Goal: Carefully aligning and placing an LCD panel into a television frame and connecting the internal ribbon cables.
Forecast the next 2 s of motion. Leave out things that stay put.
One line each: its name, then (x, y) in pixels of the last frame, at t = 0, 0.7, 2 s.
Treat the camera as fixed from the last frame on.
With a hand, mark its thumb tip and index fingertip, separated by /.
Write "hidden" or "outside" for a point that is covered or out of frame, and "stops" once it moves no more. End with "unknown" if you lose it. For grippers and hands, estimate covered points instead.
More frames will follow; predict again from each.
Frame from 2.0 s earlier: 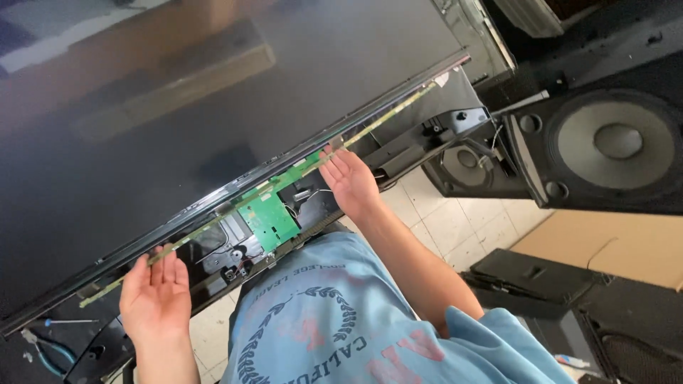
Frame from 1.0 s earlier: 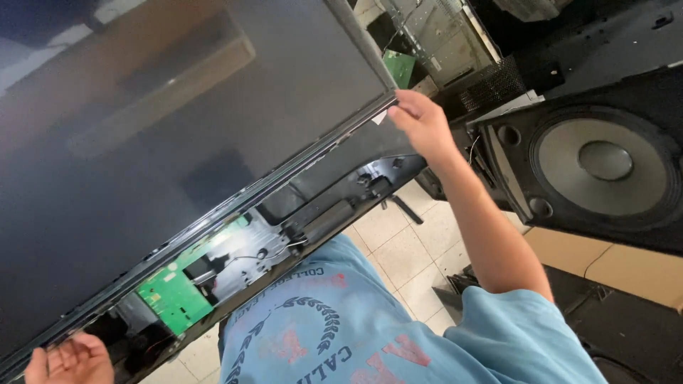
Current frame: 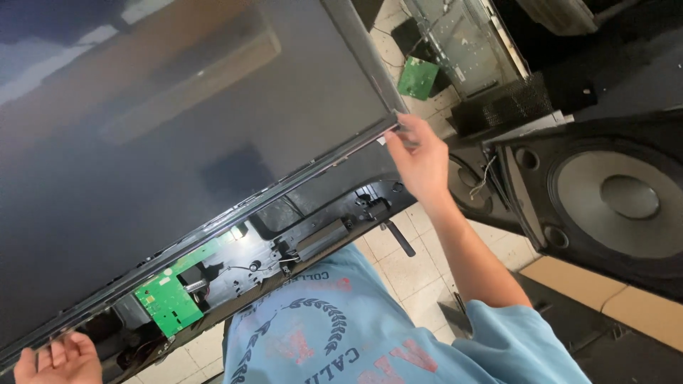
large glossy LCD panel: (160, 117) (160, 128) (95, 148)
left hand: (27, 350)/(46, 368) (25, 363)/(44, 358) outside/(11, 363)
right hand: (389, 133)/(398, 112) (405, 136)/(400, 123) (373, 131)/(372, 141)

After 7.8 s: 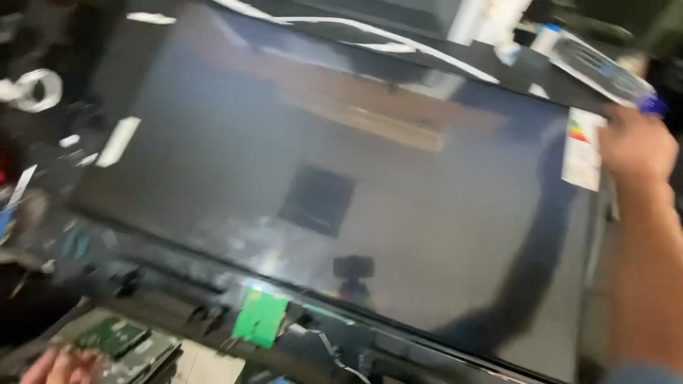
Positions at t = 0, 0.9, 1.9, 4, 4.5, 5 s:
large glossy LCD panel: (347, 181) (392, 160) (367, 171) stops
right hand: (606, 132)/(603, 117) outside/(398, 368) (298, 382)/(305, 367) outside outside outside

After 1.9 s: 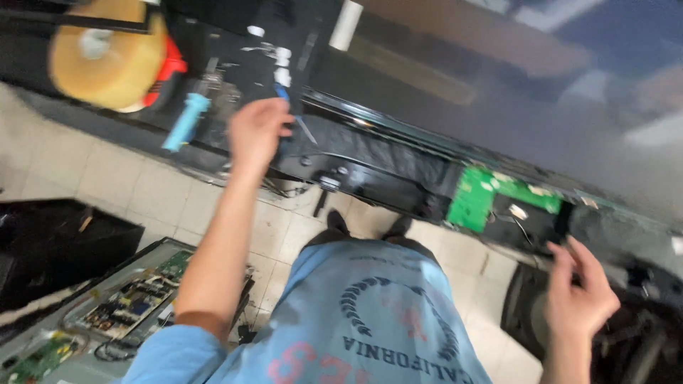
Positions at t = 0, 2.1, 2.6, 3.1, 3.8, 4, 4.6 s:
large glossy LCD panel: (544, 75) (544, 75) (544, 75) (544, 75) (544, 75) (549, 97) (554, 81)
left hand: (283, 109)/(286, 106) (297, 155)/(297, 161) (323, 154)/(324, 160) (293, 169)/(296, 175) (447, 171)/(469, 148) (447, 153)/(485, 141) (448, 135)/(487, 129)
right hand: (566, 250)/(569, 239) (430, 361)/(430, 365) outside (443, 347)/(448, 344) (542, 201)/(575, 170) (546, 192)/(567, 156) (544, 180)/(558, 149)

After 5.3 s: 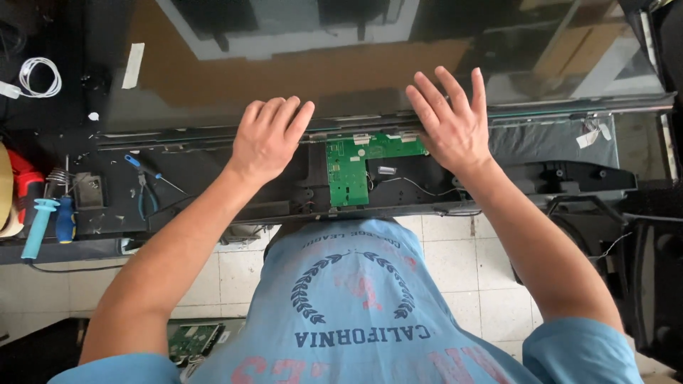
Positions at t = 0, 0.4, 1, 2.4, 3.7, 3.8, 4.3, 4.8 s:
large glossy LCD panel: (379, 43) (384, 73) (378, 101) (352, 115) (367, 91) (367, 89) (375, 74) (368, 42)
left hand: (290, 115)/(311, 104) (296, 125)/(315, 118) (311, 146)/(322, 130) (331, 160)/(328, 166) (332, 137)/(351, 124) (331, 137)/(350, 123) (328, 132)/(349, 115) (307, 106)/(347, 65)
right hand: (424, 125)/(407, 87) (410, 155)/(395, 127) (377, 161)/(375, 150) (371, 155)/(381, 162) (387, 149)/(379, 151) (385, 149)/(377, 149) (401, 136)/(391, 148) (405, 122)/(395, 125)

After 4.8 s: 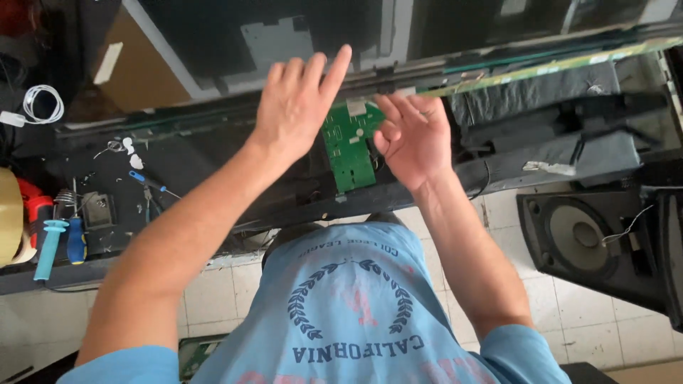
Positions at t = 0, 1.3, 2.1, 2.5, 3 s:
large glossy LCD panel: (363, 27) (335, 69) (242, 77) (246, 74) (256, 63)
black television frame with green circuit board: (379, 155) (373, 135) (379, 150) (382, 148) (384, 147)
left hand: (307, 98)/(343, 48) (316, 108)/(343, 55) (306, 94)/(342, 62) (307, 90)/(347, 62) (322, 99)/(351, 47)
right hand: (409, 100)/(399, 105) (429, 104)/(425, 118) (429, 102)/(421, 112) (428, 104)/(423, 114) (429, 130)/(440, 141)

